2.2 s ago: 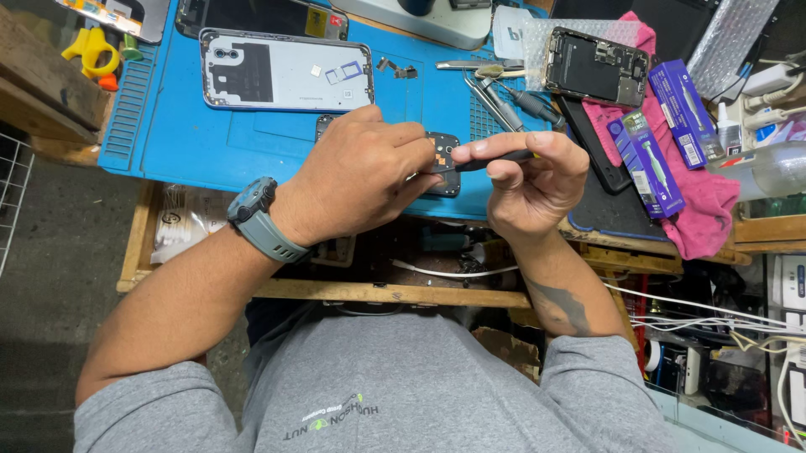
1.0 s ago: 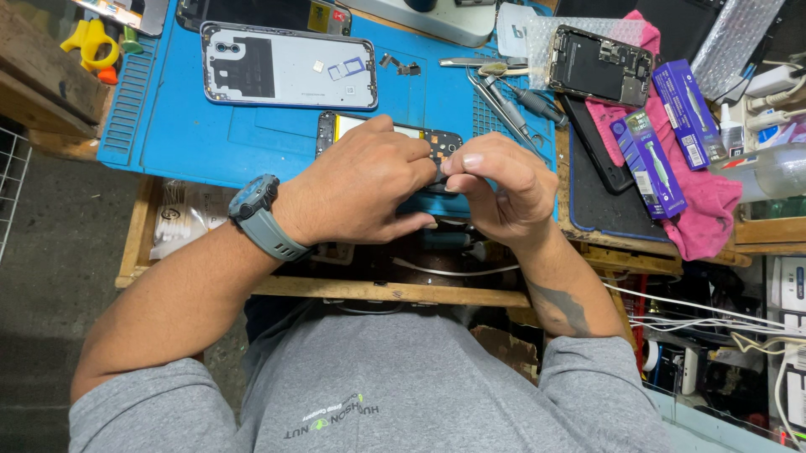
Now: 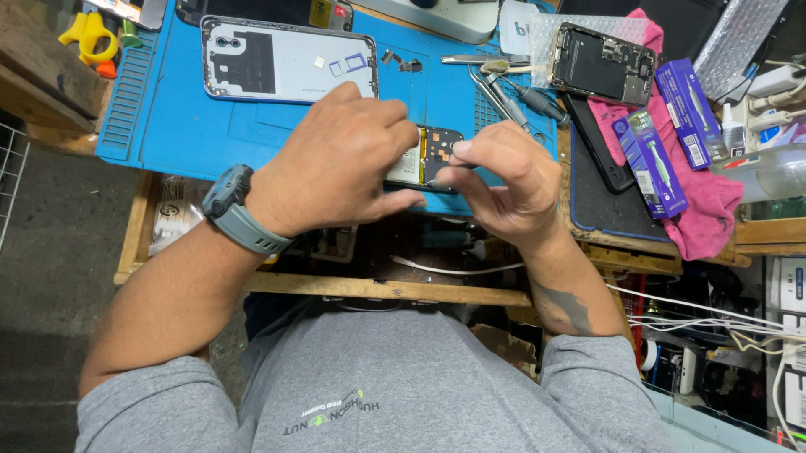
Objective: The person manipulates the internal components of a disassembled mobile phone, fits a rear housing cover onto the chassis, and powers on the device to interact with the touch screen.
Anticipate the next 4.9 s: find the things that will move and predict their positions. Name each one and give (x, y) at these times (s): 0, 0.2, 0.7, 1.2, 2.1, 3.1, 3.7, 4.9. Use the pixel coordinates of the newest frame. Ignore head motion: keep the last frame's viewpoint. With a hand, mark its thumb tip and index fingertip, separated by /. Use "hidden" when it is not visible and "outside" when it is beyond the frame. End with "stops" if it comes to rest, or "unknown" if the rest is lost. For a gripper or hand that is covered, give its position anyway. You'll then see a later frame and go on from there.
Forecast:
left hand: (415, 205)/(399, 148) (399, 195)/(380, 132) (381, 187)/(368, 125) (234, 58)/(255, 38) (193, 82)/(205, 75) (274, 125)/(279, 110) (342, 122)/(359, 104) (348, 118)/(355, 101)
right hand: (438, 171)/(463, 149) (443, 178)/(460, 142) (431, 191)/(458, 140) (430, 173)/(445, 139) (431, 182)/(449, 151) (425, 187)/(448, 146) (424, 188)/(450, 146) (435, 184)/(453, 157)

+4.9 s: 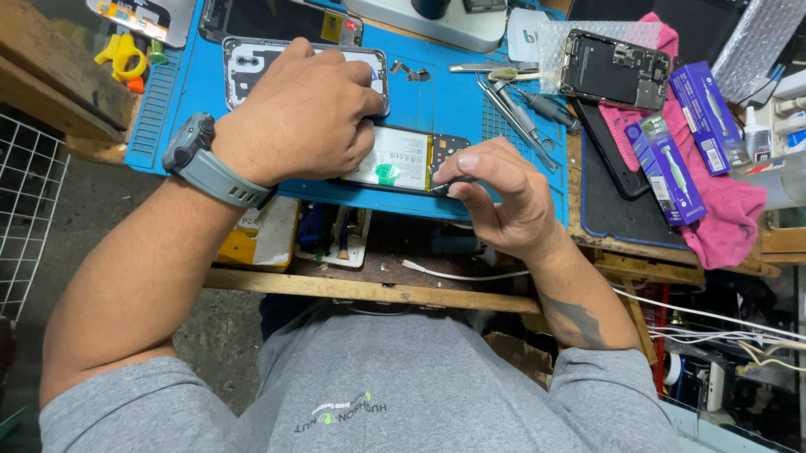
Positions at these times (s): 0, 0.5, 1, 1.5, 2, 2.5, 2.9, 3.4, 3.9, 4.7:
black precision screwdriver with yellow cap: (460, 180) (475, 171) (488, 69) (428, 77) (427, 78) (454, 50) (475, 34) (427, 73) (416, 93) (393, 118)
phone rear housing cover: (305, 77) (305, 77) (305, 77) (305, 77) (305, 77) (305, 77) (304, 86) (328, 71) (333, 69) (347, 68)
blue SIM tray: (359, 74) (359, 74) (359, 74) (359, 74) (359, 74) (359, 74) (359, 74) (382, 77) (375, 74) (365, 70)
left hand: (364, 126)/(372, 110) (336, 97)/(340, 44) (328, 110)/(356, 71) (331, 108)/(358, 81) (325, 93)/(352, 63) unknown
right hand: (447, 189)/(462, 163) (460, 184)/(489, 137) (474, 74)/(506, 35) (418, 85)/(433, 47) (417, 86)/(432, 48) (445, 48)/(470, 13) (468, 34)/outside (399, 81)/(399, 52) (405, 96)/(405, 82) (386, 113)/(380, 97)

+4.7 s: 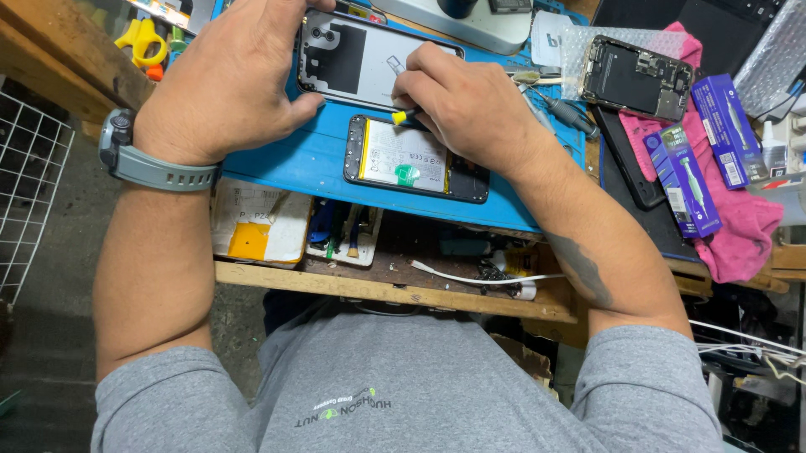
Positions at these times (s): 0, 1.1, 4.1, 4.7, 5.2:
black precision screwdriver with yellow cap: (416, 116) (423, 112) (613, 8) (561, 57) (540, 73)
blue SIM tray: (395, 65) (409, 67) (407, 83) stops
left hand: (322, 91)/(317, 2) (326, 102)/(317, 14) outside (441, 70)/(415, 66) (461, 103)/(427, 87)
right hand: (409, 110)/(405, 94) (419, 114)/(412, 92) (600, 1)/outside (544, 74)/(591, 18) (528, 91)/(587, 34)

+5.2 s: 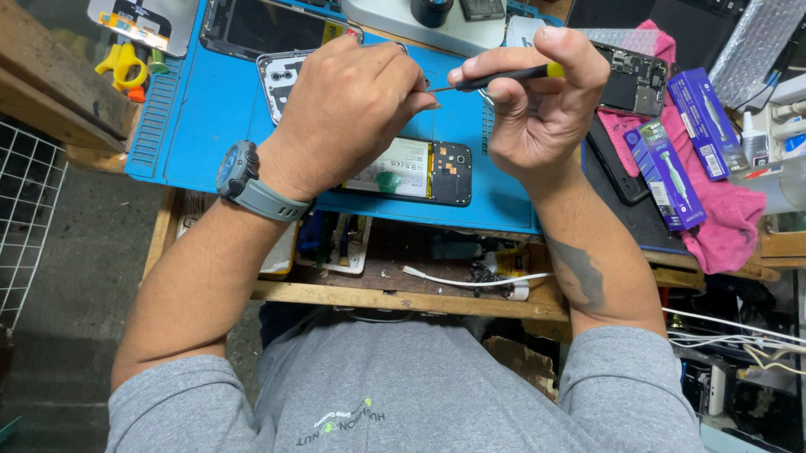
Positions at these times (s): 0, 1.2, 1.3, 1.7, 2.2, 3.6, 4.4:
black precision screwdriver with yellow cap: (501, 78) (508, 164) (506, 164) (517, 157) (554, 148) (549, 161) (549, 163)
left hand: (433, 109)/(398, 95) (464, 172)/(459, 167) (468, 180)/(464, 167) (478, 172)/(471, 163) (494, 176)/(481, 149) (466, 190)/(461, 182) (483, 174)/(491, 145)
right hand: (492, 96)/(542, 38) (495, 161)/(525, 143) (499, 159)/(527, 141) (505, 160)/(537, 133) (550, 153)/(597, 123) (547, 163)/(587, 134) (555, 170)/(606, 137)

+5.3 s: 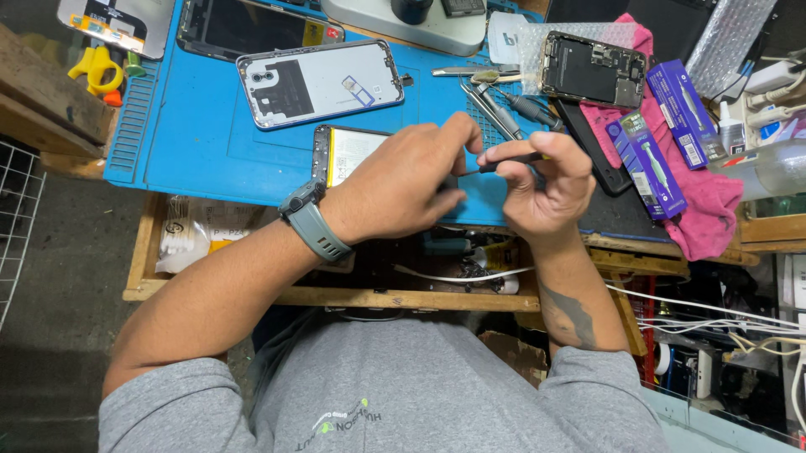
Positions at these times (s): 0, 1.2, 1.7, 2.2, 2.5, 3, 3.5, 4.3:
black precision screwdriver with yellow cap: (506, 162) (489, 152) (497, 153) (493, 152) (492, 154) (487, 150) (486, 148) (486, 126)
left hand: (463, 197)/(471, 149) (455, 207)/(461, 142) (438, 242)/(441, 190) (438, 255)/(449, 195) (438, 252)/(448, 194) (438, 245)/(450, 192) (439, 240)/(449, 193) (319, 64)/(323, 39)
right hand: (504, 168)/(539, 135) (469, 166)/(503, 119) (470, 162)/(503, 123) (473, 159)/(496, 121) (467, 162)/(494, 122) (476, 150)/(496, 112) (474, 154)/(495, 113) (464, 137)/(465, 91)

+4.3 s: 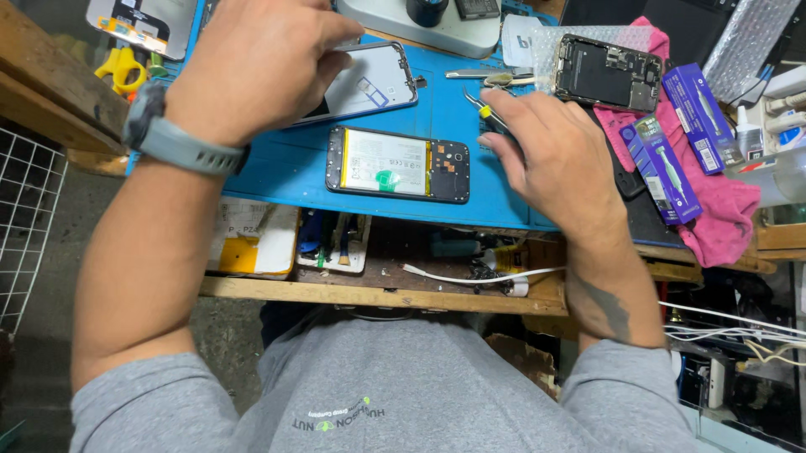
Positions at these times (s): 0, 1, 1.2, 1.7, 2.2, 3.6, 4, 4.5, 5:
blue SIM tray: (373, 93) (405, 86) (413, 84) (421, 99) (420, 103) (423, 105) (417, 88) (418, 87) (428, 85)
small SIM card: (370, 89) (370, 89) (370, 89) (392, 96) (413, 102) (412, 105) (411, 84) (410, 87) (418, 86)
left hand: (344, 65)/(348, 41) (362, 86)/(359, 70) (386, 94)/(386, 57) (398, 104)/(398, 92) (406, 108)/(411, 92) (404, 108)/(414, 99) (399, 80)/(409, 64) (398, 81)/(411, 77) (412, 90)/(410, 77)
right hand: (483, 140)/(486, 94) (391, 93)/(400, 81) (424, 90)/(433, 78) (423, 105)/(436, 93) (421, 110)/(435, 98) (426, 117)/(437, 107) (410, 100)/(427, 65) (420, 93)/(432, 82) (434, 91)/(447, 78)

